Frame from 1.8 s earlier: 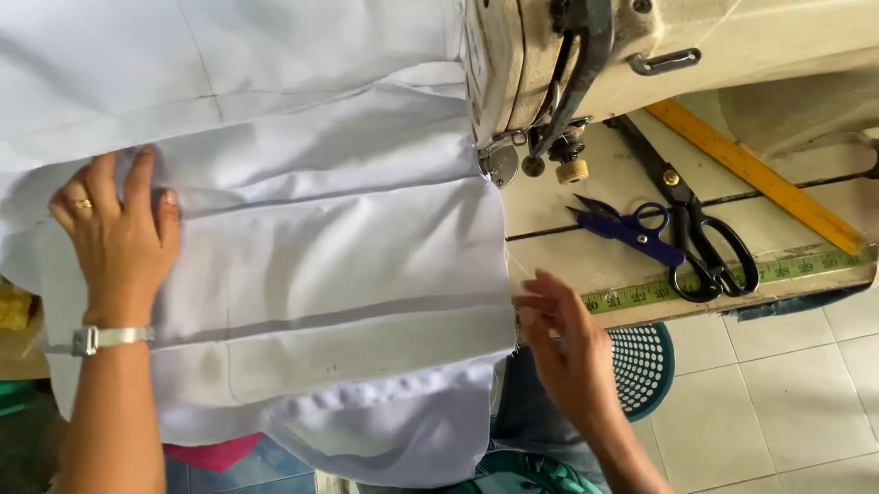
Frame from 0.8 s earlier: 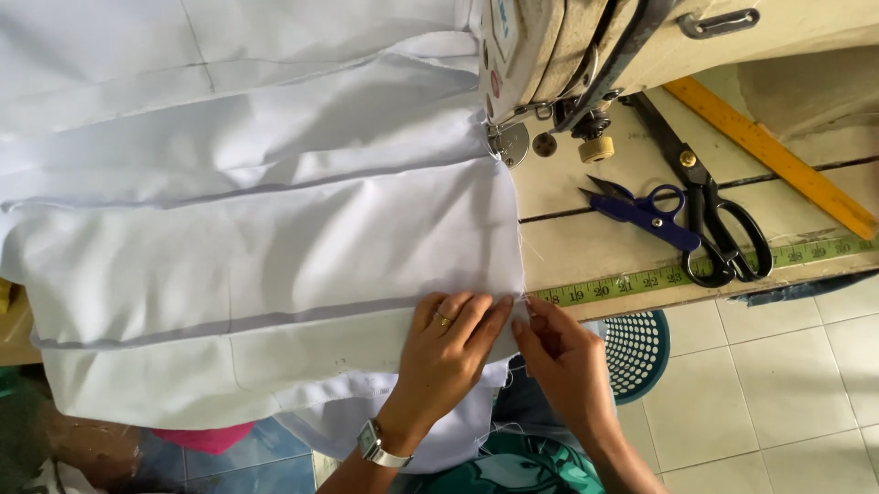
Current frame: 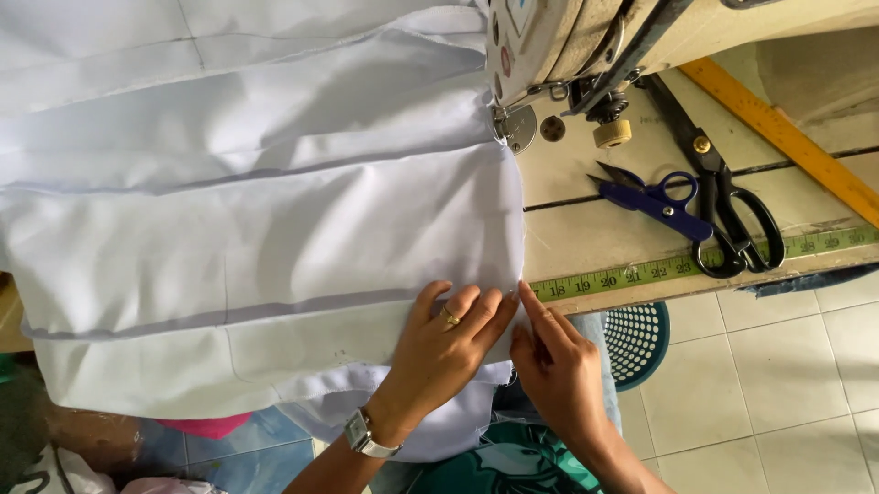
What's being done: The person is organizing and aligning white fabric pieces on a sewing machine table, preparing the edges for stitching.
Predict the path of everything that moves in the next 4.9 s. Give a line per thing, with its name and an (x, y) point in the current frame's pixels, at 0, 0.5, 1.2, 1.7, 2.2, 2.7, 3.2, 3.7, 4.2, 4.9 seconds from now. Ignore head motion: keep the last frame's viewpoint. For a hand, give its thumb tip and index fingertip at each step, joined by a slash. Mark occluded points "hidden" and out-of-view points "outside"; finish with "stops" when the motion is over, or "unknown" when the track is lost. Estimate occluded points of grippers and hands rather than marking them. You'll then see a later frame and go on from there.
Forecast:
white fabric garment: (302, 210) (305, 214) (314, 199) (311, 198) (315, 176) (317, 169) (317, 169) (320, 147) (315, 159) (313, 160)
left hand: (487, 313)/(511, 292) (480, 305)/(506, 290) (495, 227)/(517, 186) (491, 217)/(513, 184) (488, 179)/(502, 156) (490, 212)/(510, 184) (482, 191)/(504, 166) (477, 146)/(484, 125) (475, 188)/(497, 166) (478, 176)/(493, 160)
right hand: (526, 333)/(521, 286) (526, 333)/(515, 289) (526, 323)/(521, 287) (524, 318)/(517, 283) (526, 270)/(516, 235) (531, 257)/(518, 229) (532, 236)/(513, 209) (520, 188)/(505, 153) (521, 182)/(522, 137) (531, 202)/(516, 167)

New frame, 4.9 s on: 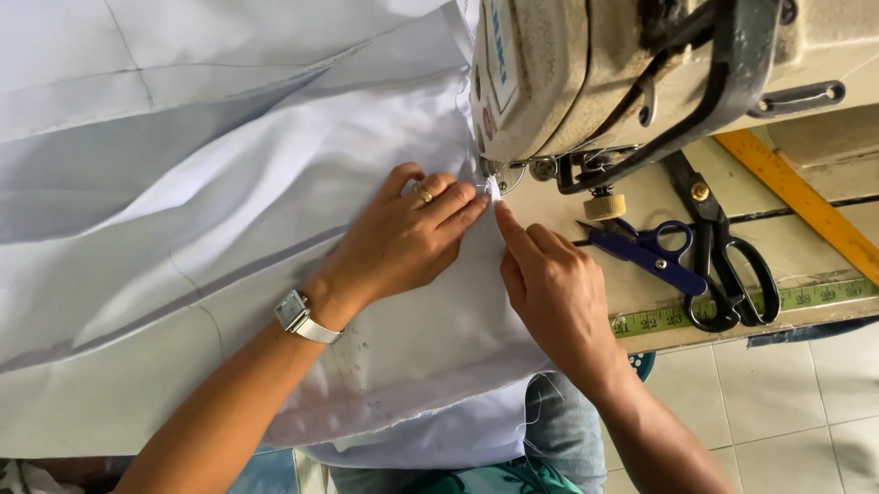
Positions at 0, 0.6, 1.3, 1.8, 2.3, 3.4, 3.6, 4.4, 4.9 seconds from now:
white fabric garment: (275, 203) (283, 193) (289, 171) (242, 196) (198, 254) (223, 243) (244, 236) stops
left hand: (459, 221)/(476, 206) (465, 213)/(488, 198) (453, 189)/(477, 180) (209, 285)/(186, 231) outside (463, 359)/(462, 342) (491, 344)/(490, 333) (528, 354)/(536, 344) (526, 358)/(532, 329)
right hand: (516, 249)/(500, 211) (510, 248)/(495, 208) (498, 237)/(489, 195) (516, 302)/(525, 264) (501, 354)/(512, 292) (513, 360)/(518, 317) (553, 338)/(539, 308) (545, 336)/(562, 280) (542, 330)/(537, 323)

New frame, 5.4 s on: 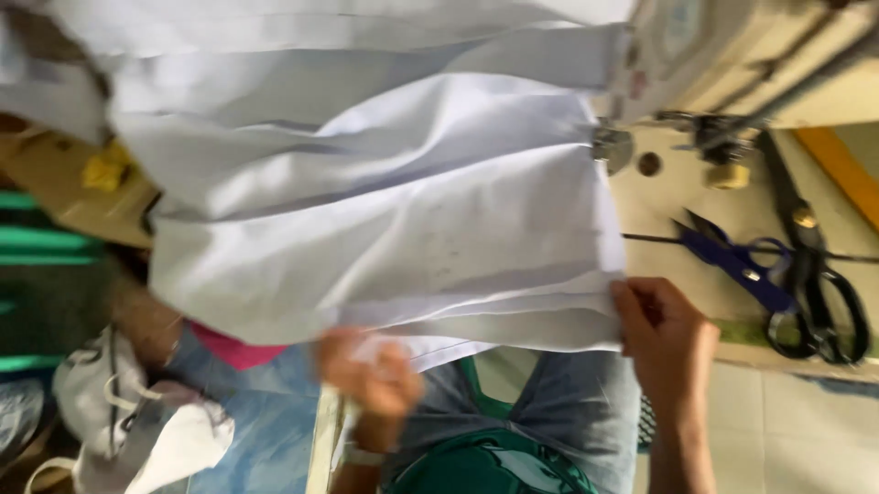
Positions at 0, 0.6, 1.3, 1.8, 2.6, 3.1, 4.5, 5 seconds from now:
white fabric garment: (385, 165) (375, 158) (393, 163) (409, 145) (392, 158) (389, 158) (398, 154) (402, 154)
left hand: (387, 351)/(370, 364) (182, 352)/(164, 367) unknown
right hand: (619, 291)/(618, 289) (616, 289)/(615, 293) (630, 299)/(625, 302) (613, 295)/(615, 301) (610, 309)/(610, 298) (749, 414)/(753, 404) (611, 326)/(616, 295) (603, 329)/(607, 292)

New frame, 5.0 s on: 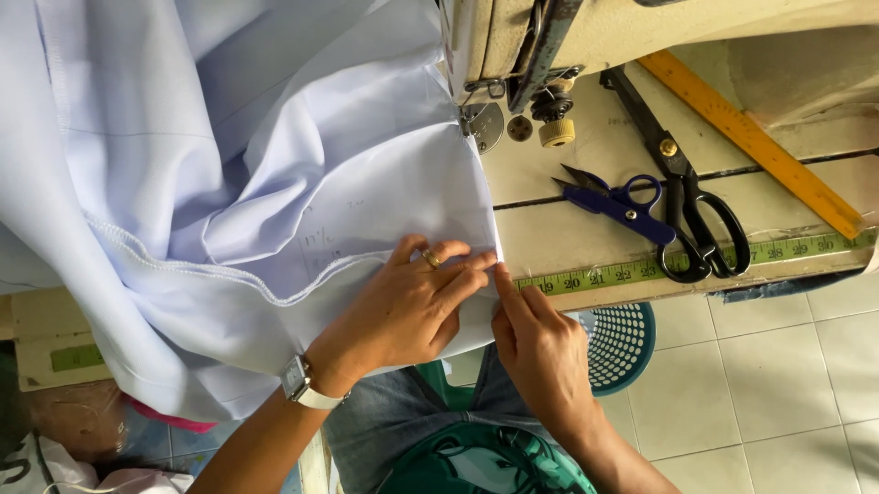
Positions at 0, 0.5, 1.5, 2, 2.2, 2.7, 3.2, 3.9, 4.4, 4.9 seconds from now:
white fabric garment: (233, 181) (235, 176) (241, 172) (239, 168) (229, 164) (243, 151) (247, 140) (242, 156) stops
left hand: (454, 305)/(483, 275) (482, 299)/(497, 260) (465, 237)/(486, 203) (456, 211)/(479, 180) (449, 189)/(470, 163) (451, 183)/(466, 170) (439, 144)/(447, 127) (456, 187)/(459, 171) (458, 186)/(469, 168) (441, 180)/(474, 163)
right hand: (502, 305)/(497, 267) (496, 308)/(494, 271) (487, 297)/(487, 272) (479, 273)/(479, 249) (480, 248)/(475, 223) (494, 205)/(472, 190) (494, 189)/(469, 152) (495, 202)/(504, 174) (483, 213)/(476, 181) (483, 260)/(490, 215)

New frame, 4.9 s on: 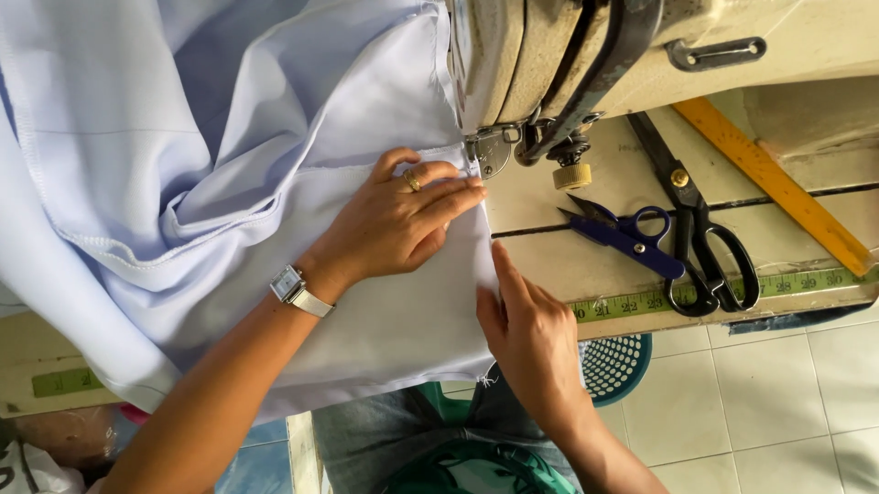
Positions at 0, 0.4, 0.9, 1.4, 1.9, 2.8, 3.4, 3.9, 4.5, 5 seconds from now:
white fabric garment: (236, 181) (239, 180) (237, 180) (236, 176) (235, 179) (233, 173) (231, 160) (235, 164) (243, 176) (241, 176)
left hand: (445, 209)/(480, 193) (450, 212)/(480, 203) (439, 193)/(472, 178) (449, 206)/(475, 200) (439, 223)/(476, 208) (439, 214)/(478, 196) (439, 202)/(475, 185) (458, 220)/(484, 205) (475, 267)/(502, 238) (474, 265)/(500, 236)
right hand: (487, 290)/(495, 245) (486, 308)/(483, 264) (491, 282)/(480, 240) (486, 247)/(476, 212) (493, 313)/(498, 272) (486, 286)/(484, 242) (496, 277)/(505, 230) (503, 287)/(493, 255) (509, 307)/(514, 289) (508, 308)/(509, 302)

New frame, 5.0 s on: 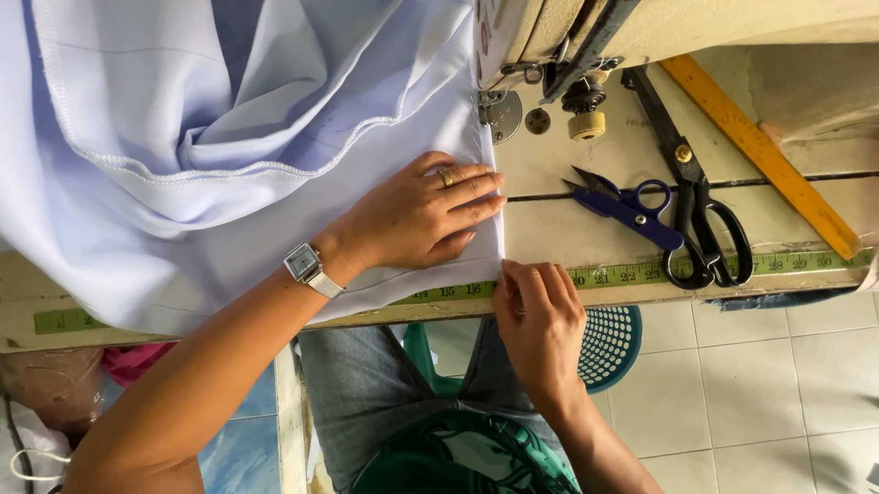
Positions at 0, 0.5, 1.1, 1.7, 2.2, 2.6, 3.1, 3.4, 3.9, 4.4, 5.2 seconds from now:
white fabric garment: (247, 126) (243, 124) (244, 123) (246, 127) (236, 130) (238, 131) (235, 134) (235, 135) (239, 132) (246, 136) (243, 94)
blue thread snips: (629, 211) (629, 211) (553, 289) (618, 233) (627, 246) stops
left hand: (474, 231)/(501, 204) (504, 275)/(515, 279) (476, 253)/(480, 256) (542, 363)/(549, 361) (488, 308)/(509, 281) (485, 313)/(508, 288) (470, 298)/(495, 268) (465, 296)/(493, 266) (475, 241)/(499, 215) (456, 260)/(492, 223) (449, 184)/(484, 151)
right hand: (505, 274)/(506, 269) (539, 304)/(533, 300) (532, 311)/(550, 268) (584, 242)/(618, 218) (544, 294)/(522, 271) (527, 307)/(508, 280) (554, 307)/(524, 273) (537, 305)/(501, 278) (520, 306)/(499, 284) (518, 298)/(489, 277) (509, 222)/(484, 203)

